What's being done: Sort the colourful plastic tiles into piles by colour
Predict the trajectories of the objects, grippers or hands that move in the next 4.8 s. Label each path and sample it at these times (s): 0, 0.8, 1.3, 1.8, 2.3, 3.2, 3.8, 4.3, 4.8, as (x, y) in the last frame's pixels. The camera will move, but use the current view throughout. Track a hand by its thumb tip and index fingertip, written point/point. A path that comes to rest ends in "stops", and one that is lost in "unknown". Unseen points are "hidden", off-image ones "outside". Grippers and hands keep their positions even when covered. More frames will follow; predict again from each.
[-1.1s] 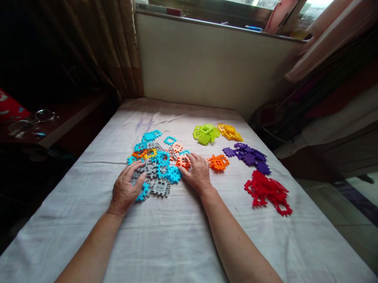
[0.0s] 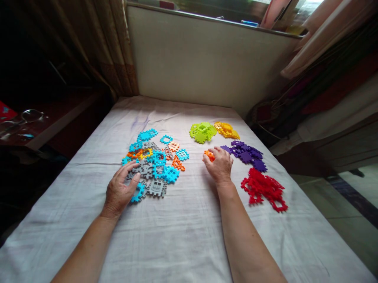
orange triangular tile: (178, 164) (181, 160) (219, 157) (219, 157) hidden hidden hidden hidden hidden
orange plastic tile: (135, 154) (135, 154) (135, 154) (135, 154) (135, 154) (141, 152) (215, 162) hidden hidden
left hand: (138, 174)/(138, 165) (138, 173)/(139, 166) (138, 173)/(139, 166) (138, 174)/(139, 166) (129, 170)/(127, 163) (125, 170)/(122, 160) (127, 170)/(125, 161) stops
right hand: (206, 155)/(208, 151) (186, 164)/(187, 165) (224, 159)/(225, 164) (221, 160)/(222, 164) (176, 162)/(175, 154) (142, 157)/(143, 156) (214, 160)/(216, 161) (163, 161)/(165, 153) (168, 158)/(164, 154)

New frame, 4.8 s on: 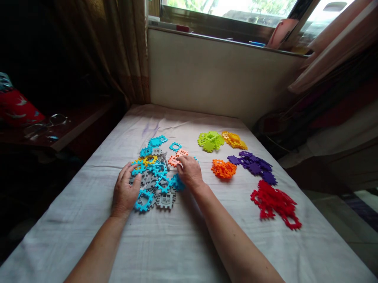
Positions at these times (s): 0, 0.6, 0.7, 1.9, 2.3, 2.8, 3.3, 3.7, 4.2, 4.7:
orange lattice tile: (174, 161) (176, 165) (176, 165) (214, 165) hidden hidden hidden hidden hidden hidden
orange square lattice tile: (182, 154) (182, 154) (182, 154) (182, 154) (195, 156) (189, 162) (210, 163) hidden hidden hidden
blue square frame tile: (175, 146) (175, 146) (175, 146) (175, 146) (189, 148) (183, 165) stops
right hand: (177, 165)/(174, 160) (177, 169)/(180, 166) (179, 170)/(181, 165) (181, 158)/(183, 154) (194, 158)/(196, 153) (187, 164)/(187, 159) (205, 170)/(204, 161) (208, 168)/(211, 168) (220, 160)/(220, 159) (206, 162)/(205, 157)

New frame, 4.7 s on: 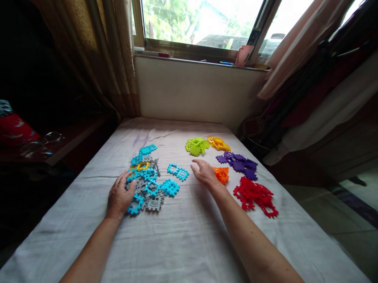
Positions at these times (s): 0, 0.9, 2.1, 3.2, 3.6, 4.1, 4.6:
blue square window tile: (182, 175) hidden (181, 174) (179, 161) stops
blue square window tile: (170, 187) (170, 187) (163, 196) (163, 196) (163, 196) (163, 195) (180, 163)
blue square frame tile: (135, 204) (124, 212) stops
blue square window tile: (133, 175) hidden (126, 182) stops
left hand: (133, 180)/(132, 173) (160, 153)/(159, 154) (98, 174)/(100, 172) (85, 175)/(94, 169) stops
right hand: (192, 165)/(191, 161) (177, 172)/(173, 168) (181, 179)/(181, 171) (178, 165)/(180, 161) (182, 164)/(183, 161) (164, 204)/(164, 190) (179, 169)/(182, 164)

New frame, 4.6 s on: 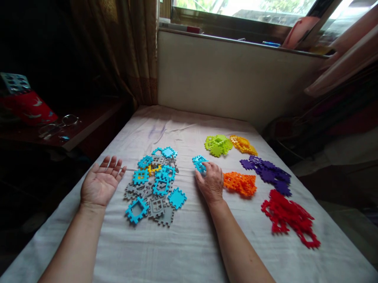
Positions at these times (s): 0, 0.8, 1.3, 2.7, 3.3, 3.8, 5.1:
solid blue square tile: (177, 198) (177, 198) (187, 175) (200, 163) hidden hidden hidden
blue square frame tile: (161, 187) (161, 187) (161, 187) (179, 171) (208, 166) (205, 166) hidden
blue square frame tile: (137, 210) (137, 210) (137, 210) (137, 210) (137, 210) (137, 210) (199, 161)
right hand: (198, 170)/(202, 164) (176, 209)/(177, 196) (187, 180)/(189, 172) (180, 178)/(181, 168) (207, 166)/(210, 163) (136, 224)/(142, 200) (193, 161)/(195, 158)

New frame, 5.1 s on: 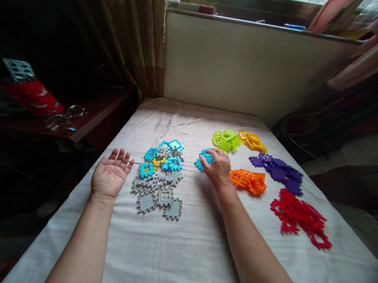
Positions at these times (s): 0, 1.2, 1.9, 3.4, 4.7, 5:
blue square arch tile: (174, 164) (207, 155) (207, 154) hidden hidden hidden
blue lattice tile: hidden hidden hidden (171, 145) (175, 147) (188, 145)
right hand: (200, 156)/(203, 153) (205, 154)/(210, 151) (166, 167)/(170, 163) (173, 148)/(176, 144) (176, 151)/(178, 148) (188, 148)/(190, 143)

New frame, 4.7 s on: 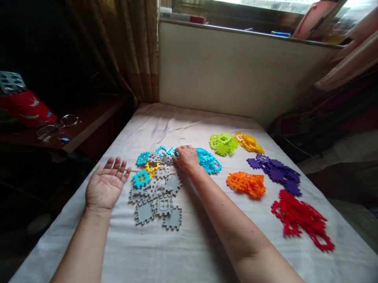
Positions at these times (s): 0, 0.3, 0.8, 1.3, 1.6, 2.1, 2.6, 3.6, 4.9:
blue lattice tile: (172, 153) (186, 149) (201, 152) hidden hidden hidden hidden hidden hidden
blue open frame tile: (161, 151) (161, 151) (161, 151) (161, 151) (176, 147) (211, 158) hidden hidden hidden
blue square lattice tile: (143, 159) (143, 159) (143, 159) (143, 159) (143, 159) (143, 159) (143, 159) (196, 155) hidden
blue square window tile: (141, 179) (141, 179) (141, 179) (141, 179) (141, 179) (141, 179) (141, 179) (141, 179) (181, 157)
right hand: (173, 156)/(175, 153) (186, 153)/(188, 148) (205, 155)/(206, 153) (171, 154)/(163, 153) (177, 152)/(176, 151) (218, 159)/(217, 160) (178, 165)/(174, 165) (193, 155)/(194, 149) (180, 164)/(181, 156)

